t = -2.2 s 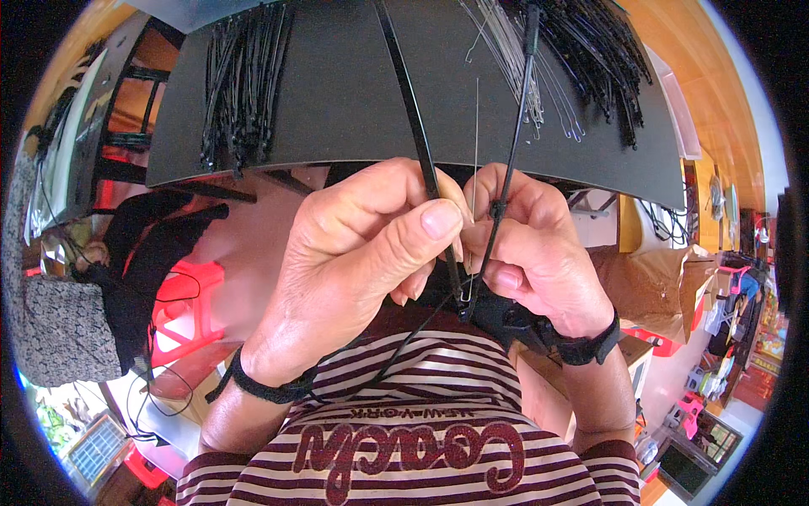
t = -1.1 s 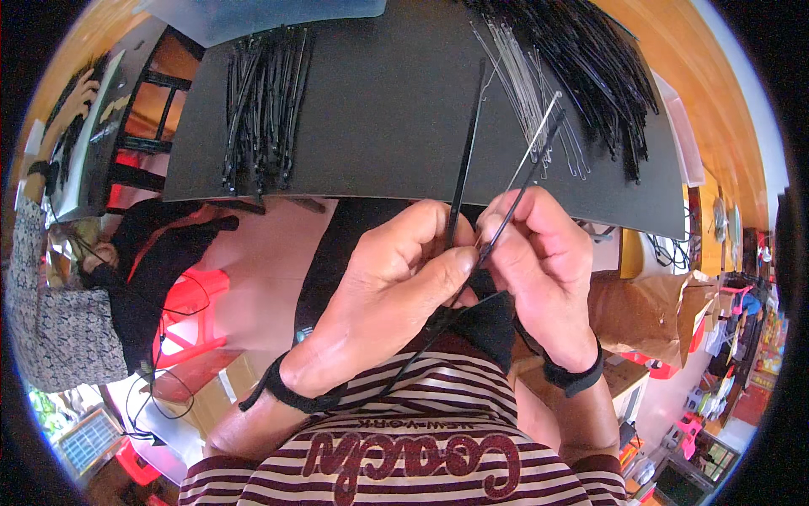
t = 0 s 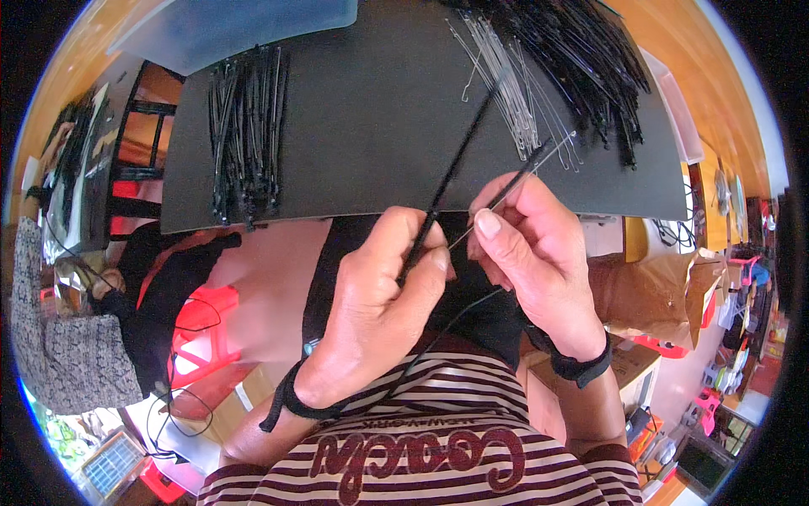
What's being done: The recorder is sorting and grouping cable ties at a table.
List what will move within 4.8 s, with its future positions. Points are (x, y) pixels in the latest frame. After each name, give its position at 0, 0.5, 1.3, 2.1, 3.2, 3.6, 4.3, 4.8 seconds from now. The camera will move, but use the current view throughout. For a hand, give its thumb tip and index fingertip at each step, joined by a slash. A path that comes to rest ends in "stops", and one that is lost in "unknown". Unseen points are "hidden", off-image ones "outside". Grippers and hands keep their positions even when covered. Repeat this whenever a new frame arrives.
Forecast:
bundle of black ribs: (248, 133) (248, 133) (248, 133) (220, 137) (161, 191) (161, 194) (109, 220) outside
left hand: (441, 256)/(434, 254) (429, 265)/(428, 266) (222, 165)/(206, 129) (197, 119)/(193, 123) (165, 182)/(162, 170) (167, 180)/(166, 170) (120, 201)/(116, 193) outside
right hand: (481, 222)/(482, 219) (475, 238)/(482, 232) (567, 237)/(556, 237) (235, 146)/(250, 125) (236, 275)/(220, 226) (271, 282)/(260, 230) (381, 302)/(358, 239) (490, 296)/(464, 228)

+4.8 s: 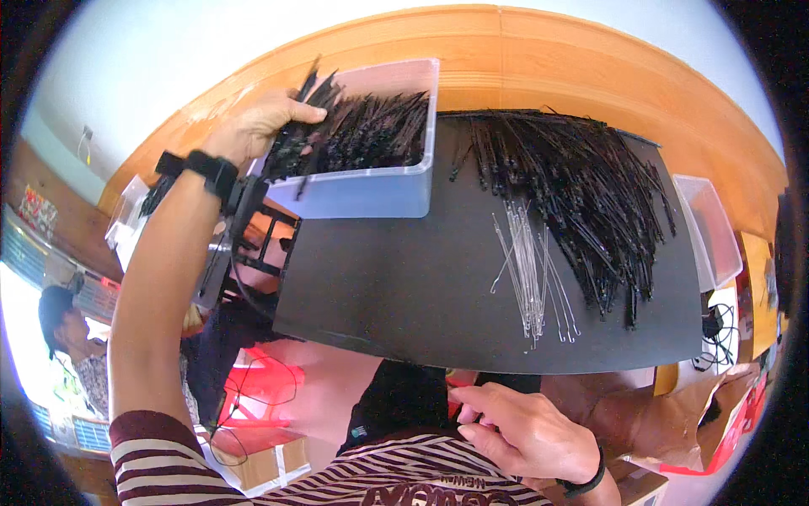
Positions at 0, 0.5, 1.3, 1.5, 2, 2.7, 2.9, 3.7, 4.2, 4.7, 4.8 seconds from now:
bundle of black ribs: (301, 129) (329, 136) hidden hidden hidden hidden hidden hidden hidden hidden hidden
left hand: (322, 117)/(319, 114) (328, 134)/(314, 142) (354, 131)/(331, 154) (332, 127)/(331, 135) outside (203, 496)/outside (211, 491)/outside (458, 366)/(449, 367) (456, 347)/(449, 348) stops
right hand: (467, 430)/(460, 395) (488, 418)/(478, 380) (487, 433)/(487, 402) (490, 432)/(488, 399) (608, 342)/(610, 320) (537, 279)/(540, 274) (522, 250)/(530, 256) (494, 170)/(518, 150) (477, 159)/(514, 146) (503, 158)/(512, 146) (502, 160)/(513, 143)

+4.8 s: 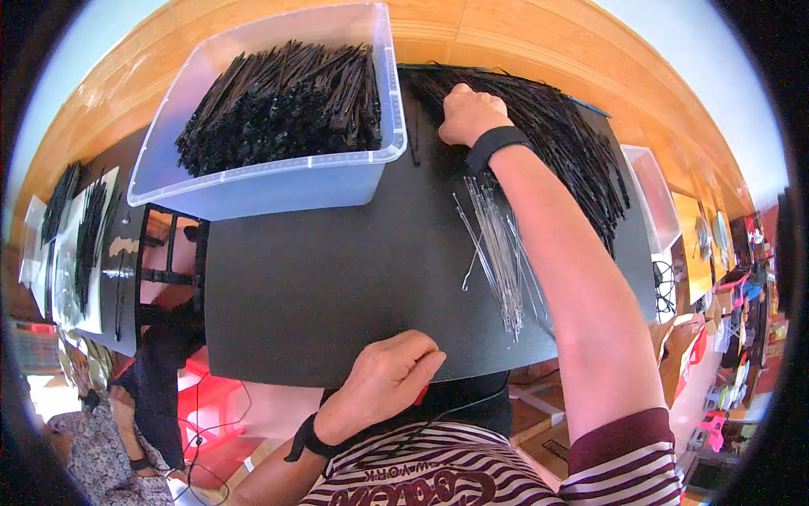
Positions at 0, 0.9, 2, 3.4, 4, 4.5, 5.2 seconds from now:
black hinged rib: hidden hidden hidden (483, 359) (476, 362) (427, 329) (428, 327)
left hand: (438, 358)/(432, 357) (441, 358)/(435, 358) (428, 345)/(422, 341) (481, 385)/(472, 394) (470, 391)/(461, 392) (430, 347)/(435, 352) (427, 335)/(425, 353)
right hand: (453, 124)/(464, 105) (480, 142)/(486, 118) (525, 207)/(550, 206) (489, 355)/(498, 362) (477, 361)/(477, 365) (500, 246)/(520, 242) (525, 249)/(534, 263)

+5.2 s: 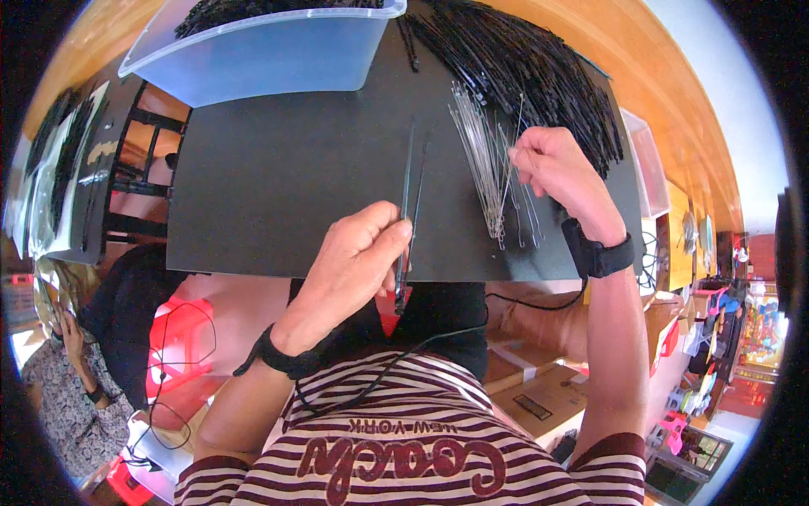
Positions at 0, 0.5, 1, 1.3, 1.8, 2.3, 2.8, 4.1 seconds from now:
black hinged rib: (407, 218) (407, 222) (409, 220) (410, 223) (495, 226) (511, 211) (490, 205) (467, 228)
thin silver hooked wire: (513, 154) (538, 149) (567, 162) (576, 159) (566, 161) (556, 172) hidden (504, 221)
left hand: (405, 225)/(401, 248) (408, 228)/(401, 248) (411, 231)/(404, 244) (410, 230)/(405, 246) (501, 215)/(503, 230) (516, 197)/(516, 212) (497, 201)/(494, 217) (474, 229)/(461, 253)
right hand: (516, 157)/(524, 174) (541, 153)/(535, 159) (564, 162)/(558, 167) (560, 165)/(553, 170) (564, 170)/(553, 168) (551, 180)/(544, 182) (561, 226)/(556, 217) (500, 227)/(502, 236)

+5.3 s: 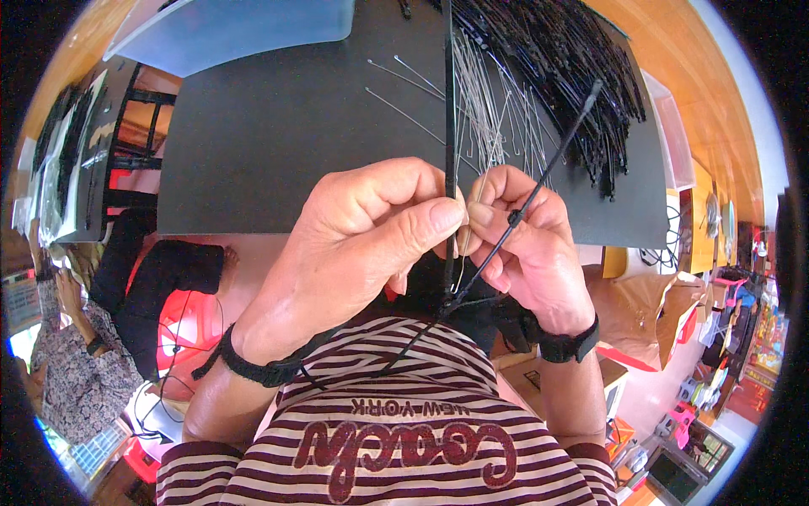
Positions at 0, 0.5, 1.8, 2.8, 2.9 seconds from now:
black hinged rib: (451, 196) (457, 181) (440, 157) (427, 173) (430, 174)
thin silver hooked wire: (475, 202) (472, 192) (512, 162) (504, 161) (505, 164)
left hand: (457, 203)/(454, 223) (463, 195)/(450, 229) (455, 195)/(450, 206) (434, 202)/(429, 202) (432, 201)/(427, 201)
right hand: (487, 200)/(485, 208) (470, 191)/(478, 205) (498, 177)/(494, 187) (477, 189)/(475, 194) (475, 190)/(473, 196)

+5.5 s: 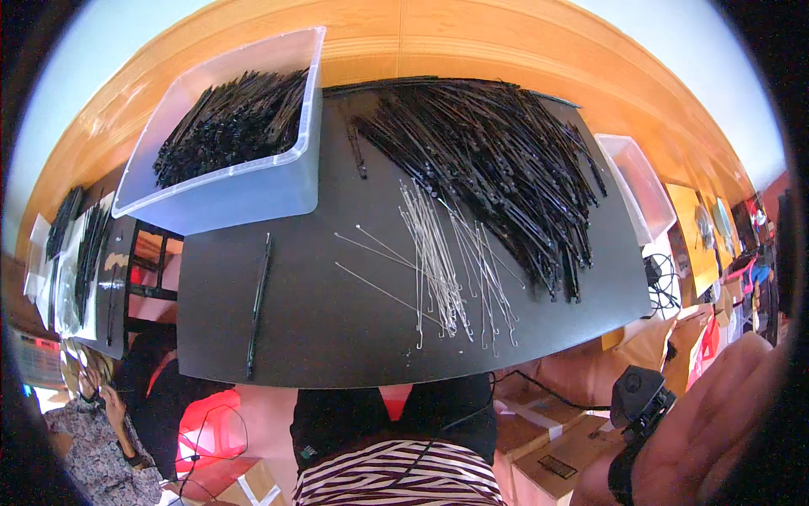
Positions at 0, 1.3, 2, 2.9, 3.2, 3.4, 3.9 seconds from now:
left hand: (218, 436)/(244, 411) (182, 478)/(208, 468) (137, 485)/(164, 481) unknown
right hand: (679, 494)/(683, 488) (684, 492)/(692, 482) (694, 490)/(700, 482) outside unknown

